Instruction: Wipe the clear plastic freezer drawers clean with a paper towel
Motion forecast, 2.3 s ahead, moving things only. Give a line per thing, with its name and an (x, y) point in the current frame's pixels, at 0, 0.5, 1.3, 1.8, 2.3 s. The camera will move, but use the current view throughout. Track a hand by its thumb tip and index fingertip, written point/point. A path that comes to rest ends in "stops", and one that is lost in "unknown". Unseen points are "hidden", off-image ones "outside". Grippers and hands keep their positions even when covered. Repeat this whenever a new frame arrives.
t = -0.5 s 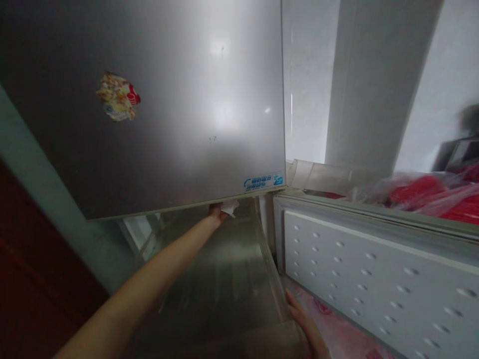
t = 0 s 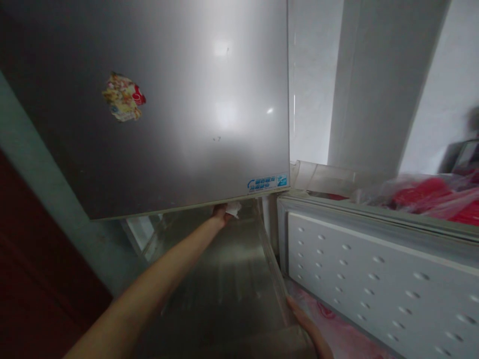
white paper towel: (233, 209) (247, 207) (242, 209) (234, 210) (247, 208)
left hand: (228, 199)/(229, 198) (243, 196)/(244, 194) (238, 199)/(239, 198) (230, 201)/(230, 198) (242, 198)/(242, 197)
right hand: (290, 309)/(278, 295) (291, 322)/(285, 301) (294, 310)/(284, 297) (291, 307)/(281, 290) (294, 317)/(283, 298)

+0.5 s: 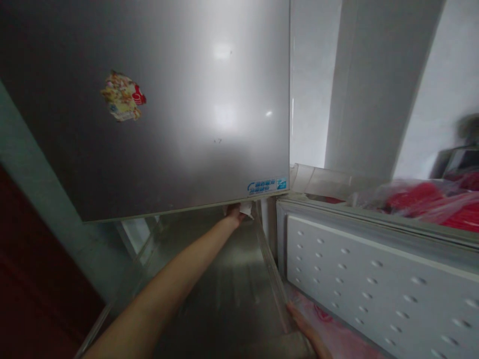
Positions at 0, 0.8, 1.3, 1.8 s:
white paper towel: (245, 209) (241, 211) (232, 212) (245, 210)
left hand: (242, 199)/(242, 196) (237, 201)/(237, 200) (228, 203)/(228, 200) (240, 200)/(240, 199)
right hand: (290, 327)/(284, 305) (293, 314)/(282, 301) (290, 311)/(280, 295) (293, 322)/(281, 303)

